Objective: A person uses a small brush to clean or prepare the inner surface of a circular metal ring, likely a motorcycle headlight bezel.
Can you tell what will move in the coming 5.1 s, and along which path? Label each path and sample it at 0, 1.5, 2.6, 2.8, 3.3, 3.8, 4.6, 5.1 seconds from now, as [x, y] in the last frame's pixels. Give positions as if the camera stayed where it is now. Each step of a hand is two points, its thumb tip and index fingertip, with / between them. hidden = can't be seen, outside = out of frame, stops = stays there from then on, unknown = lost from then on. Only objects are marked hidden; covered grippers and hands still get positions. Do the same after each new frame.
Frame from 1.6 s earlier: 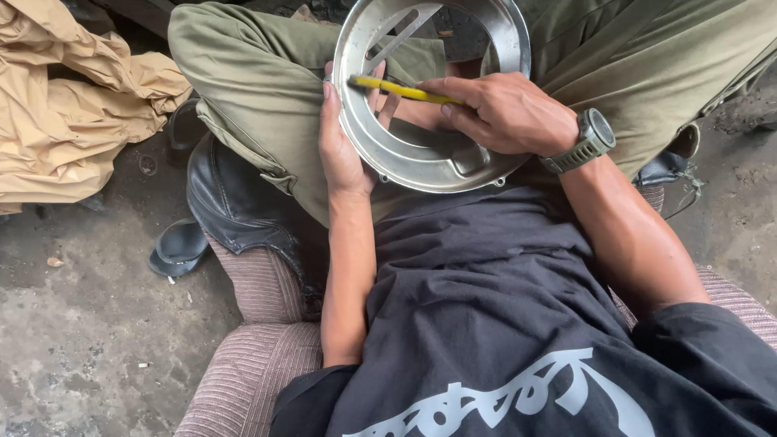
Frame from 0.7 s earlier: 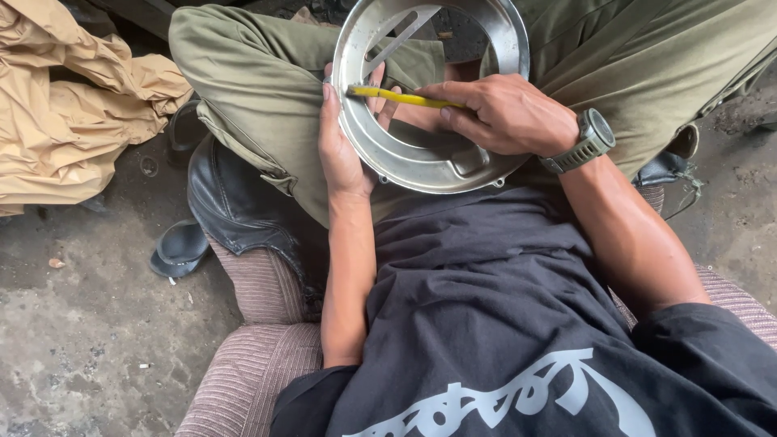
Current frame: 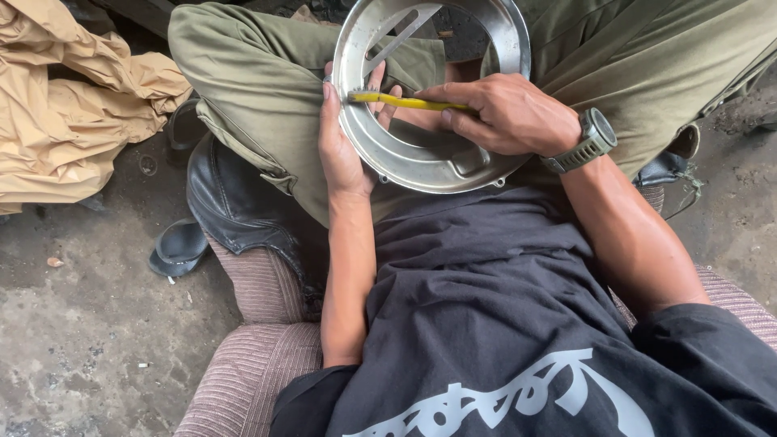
small yellow-handled brush: [413, 103] [413, 96] [413, 92] [413, 88] [414, 86] [414, 86] [413, 95] [414, 88]

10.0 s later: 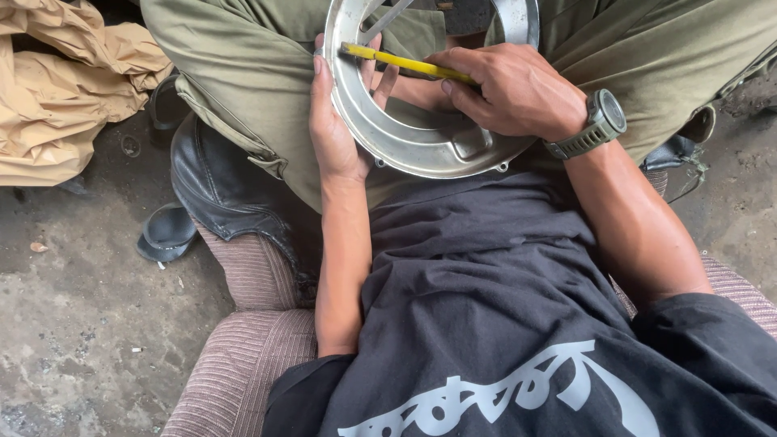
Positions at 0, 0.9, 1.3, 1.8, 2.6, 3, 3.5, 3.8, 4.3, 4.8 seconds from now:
small yellow-handled brush: [408, 63] [409, 64] [410, 64] [411, 64] [411, 64] [411, 60] [413, 46] [410, 38] [428, 19] [415, 32]
right hand: [453, 89]/[436, 61] [452, 89]/[438, 62] [452, 90]/[436, 62] [451, 90]/[437, 64] [453, 90]/[439, 64] [456, 82]/[437, 57] [459, 66]/[436, 34] [457, 57]/[432, 27] [465, 45]/[444, 7] [460, 54]/[436, 24]

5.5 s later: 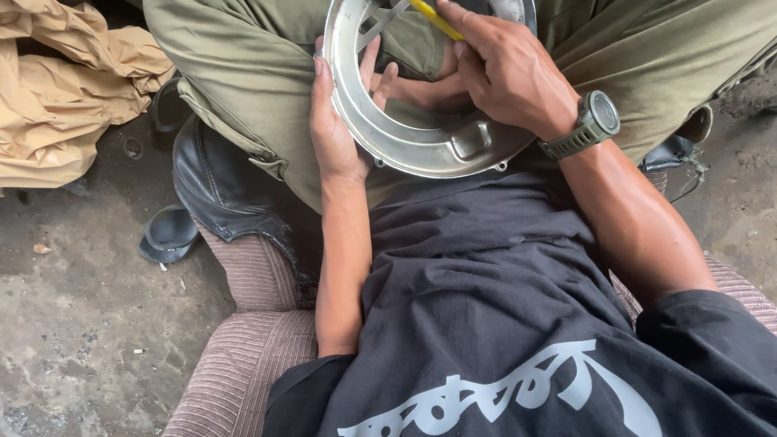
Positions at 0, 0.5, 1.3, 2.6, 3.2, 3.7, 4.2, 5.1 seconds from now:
small yellow-handled brush: [430, 13] [429, 11] [416, 29] [410, 47] [408, 59] [408, 62] [407, 71] [407, 73]
right hand: [465, 46]/[436, 5] [466, 48]/[436, 4] [460, 60]/[431, 17] [454, 70]/[423, 36] [457, 81]/[419, 47] [456, 79]/[420, 49] [456, 89]/[414, 59] [456, 88]/[414, 63]

